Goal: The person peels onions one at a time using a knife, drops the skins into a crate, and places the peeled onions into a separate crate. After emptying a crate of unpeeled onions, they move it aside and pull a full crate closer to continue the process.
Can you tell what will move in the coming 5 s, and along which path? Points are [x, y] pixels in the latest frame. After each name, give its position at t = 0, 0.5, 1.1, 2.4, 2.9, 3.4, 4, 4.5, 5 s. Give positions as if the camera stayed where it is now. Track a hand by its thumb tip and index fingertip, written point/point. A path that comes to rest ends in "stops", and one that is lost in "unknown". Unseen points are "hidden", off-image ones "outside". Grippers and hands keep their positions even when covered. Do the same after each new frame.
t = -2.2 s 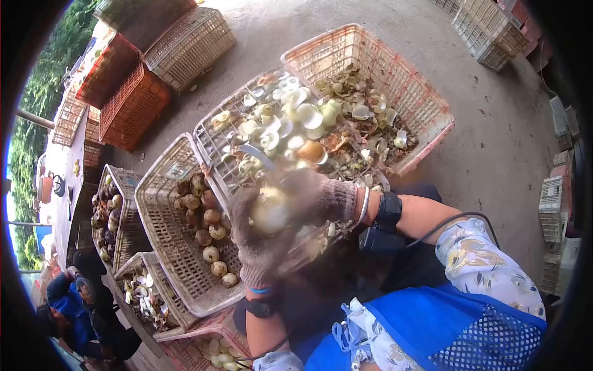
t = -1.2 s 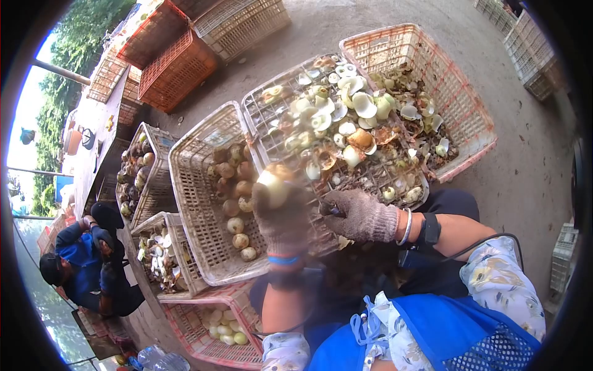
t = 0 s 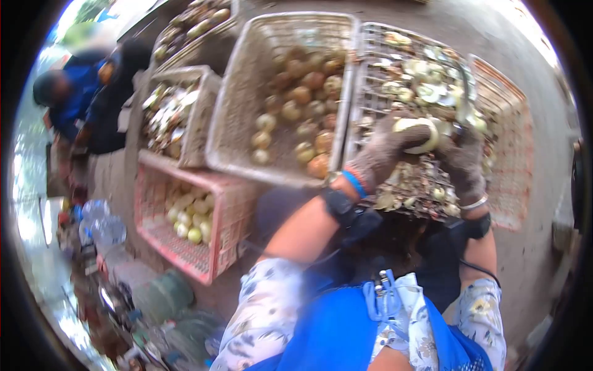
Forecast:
curved knife: [462, 109] [497, 97] [469, 159] [433, 125] [423, 133] [454, 146] [460, 133] [466, 128] [435, 135]
pale white onion: [416, 135] [409, 119] [432, 132] [165, 226] hidden hidden hidden hidden hidden
left hand: [424, 129]/[427, 126] [413, 120]/[415, 106] [443, 152]/[435, 106] [170, 223]/[162, 217] [231, 207]/[225, 193] [214, 198]/[214, 194] [302, 122]/[290, 120] [311, 101]/[315, 103] [318, 67]/[361, 48]
right hand: [441, 132]/[439, 122] [475, 116]/[489, 101] [450, 159]/[460, 124] [426, 149]/[429, 144] [425, 164]/[428, 156] [440, 172]/[446, 160] [436, 145]/[444, 131] [445, 145]/[453, 131] [435, 169]/[447, 145]

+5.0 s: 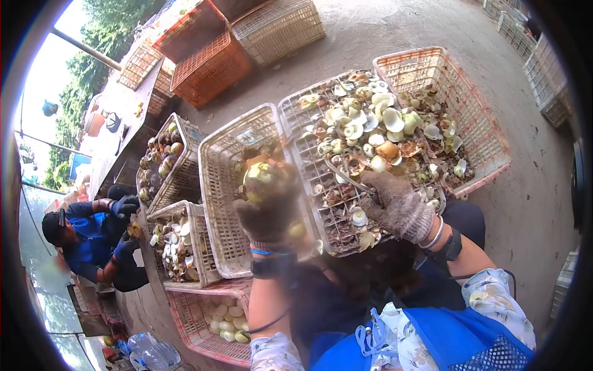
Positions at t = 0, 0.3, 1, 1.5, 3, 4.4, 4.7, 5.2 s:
curved knife: [350, 180] [367, 147] [375, 144] [374, 146] [347, 188] [349, 193] [350, 190] [350, 199]
greenish onion: [263, 181] [328, 181] [347, 172] [352, 170] [332, 181] [323, 188] [320, 192] [319, 193]
left hand: [240, 195]/[262, 159] [342, 202]/[320, 157] [350, 193]/[348, 167] [355, 179]/[339, 154] [300, 186]/[325, 165] [306, 194]/[317, 173] [325, 194]/[321, 175] [293, 186]/[312, 175]
right hand: [366, 205]/[364, 180] [363, 188]/[369, 156] [368, 192]/[357, 163] [362, 188]/[364, 163] [374, 190]/[367, 169] [368, 189]/[367, 182] [360, 222]/[362, 222] [369, 210]/[364, 200]

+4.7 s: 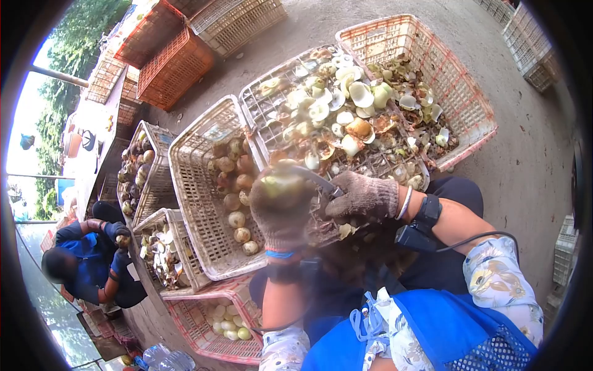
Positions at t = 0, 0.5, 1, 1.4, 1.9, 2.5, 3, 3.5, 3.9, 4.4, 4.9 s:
curved knife: [315, 179] [319, 188] [319, 178] [318, 181] [332, 175] [329, 166] [340, 144] [334, 147] [349, 118] [318, 175] [321, 192]
greenish onion: [282, 186] [283, 186] [285, 187] [285, 188] [305, 192] [294, 181] [310, 183] [307, 186] [309, 170] [301, 176] [308, 180]
left hand: [285, 188]/[282, 166] [253, 183]/[274, 167] [275, 186]/[281, 172] [263, 183]/[276, 168] [309, 196]/[312, 179] [306, 192]/[295, 177] [323, 190]/[309, 169] [316, 193]/[297, 170] [317, 188]/[298, 156] [319, 196]/[298, 161] [327, 193]/[317, 169]
right hand: [329, 214]/[333, 212] [341, 197]/[334, 187] [335, 176]/[333, 168] [324, 210]/[326, 203] [322, 198]/[316, 178] [314, 187]/[320, 179] [341, 154]/[339, 147] [323, 182]/[325, 174] [334, 159]/[330, 151] [351, 174]/[343, 160] [344, 172]/[340, 164]

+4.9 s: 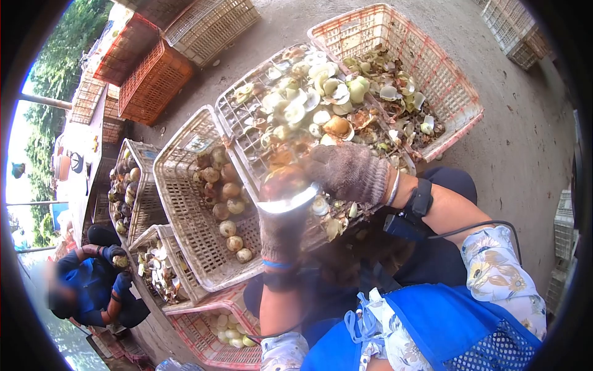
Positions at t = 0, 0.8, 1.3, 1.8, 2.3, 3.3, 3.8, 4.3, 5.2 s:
curved knife: [298, 198] [312, 147] [307, 189] [321, 143] [299, 192] [286, 190] [286, 187] [298, 189] [291, 186]
greenish onion: [285, 187] [292, 184] [297, 187] [270, 180] [263, 178] [249, 185] [253, 186] [258, 182] [254, 185]
left hand: [307, 199]/[294, 175] [310, 194]/[307, 178] [316, 198]/[307, 184] [250, 196]/[263, 165] [269, 187]/[263, 172] [227, 193]/[243, 171] [231, 191]/[251, 170] [253, 182]/[252, 168] [267, 187]/[241, 172]
right hand: [321, 176]/[315, 168] [346, 153]/[344, 148] [333, 174]/[328, 168] [327, 155]/[331, 145] [302, 214]/[300, 199] [316, 202]/[314, 186] [321, 189]/[314, 177] [308, 202]/[308, 191] [322, 195]/[321, 187]

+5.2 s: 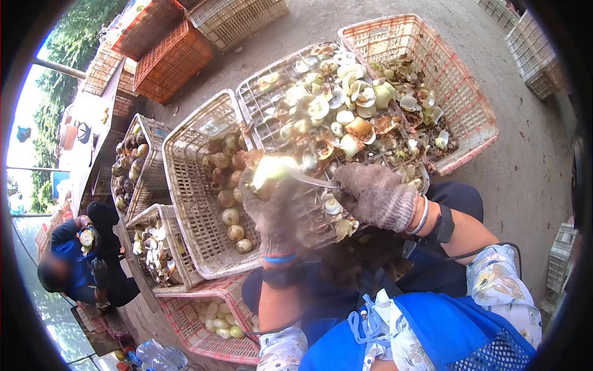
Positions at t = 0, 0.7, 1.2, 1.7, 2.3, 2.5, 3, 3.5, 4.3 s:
curved knife: [313, 181] [315, 177] [340, 163] [343, 160] [345, 142] [345, 138] [346, 124] [349, 122] [357, 117]
greenish onion: [276, 174] [276, 173] [307, 186] [321, 190] [325, 191] [323, 193] [282, 184] [316, 163] [306, 170]
left hand: [290, 178]/[264, 160] [291, 178]/[264, 160] [333, 207]/[290, 162] [348, 210]/[312, 168] [345, 213]/[313, 173] [351, 215]/[315, 172] [298, 197]/[275, 168] [312, 171]/[306, 153] [295, 168]/[301, 147]
right hand: [343, 194]/[343, 186] [348, 190]/[350, 181] [331, 194]/[325, 166] [342, 185]/[336, 177] [344, 196]/[331, 176] [340, 196]/[328, 178] [354, 135]/[353, 121] [335, 167]/[329, 142] [344, 132]/[346, 121]

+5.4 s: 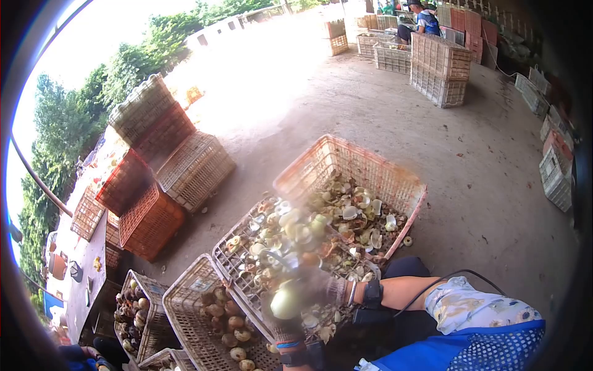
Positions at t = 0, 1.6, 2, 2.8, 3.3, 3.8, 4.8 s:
curved knife: [281, 262] [314, 211] [291, 243] [285, 260] [300, 238] [282, 265] [287, 271]
greenish onion: [288, 301] [276, 302] [269, 307] [280, 306] outside hidden hidden
left hand: [286, 297]/[279, 289] [267, 307]/[268, 292] [260, 316]/[260, 299] [266, 310]/[272, 293] outside [253, 343]/[244, 339] [278, 329]/[274, 327]
right hand: [285, 291]/[281, 286] [302, 237]/[307, 231] [288, 266]/[288, 263] [289, 296]/[286, 290] [295, 265]/[297, 263] [287, 289]/[290, 280] [293, 291]/[296, 288]

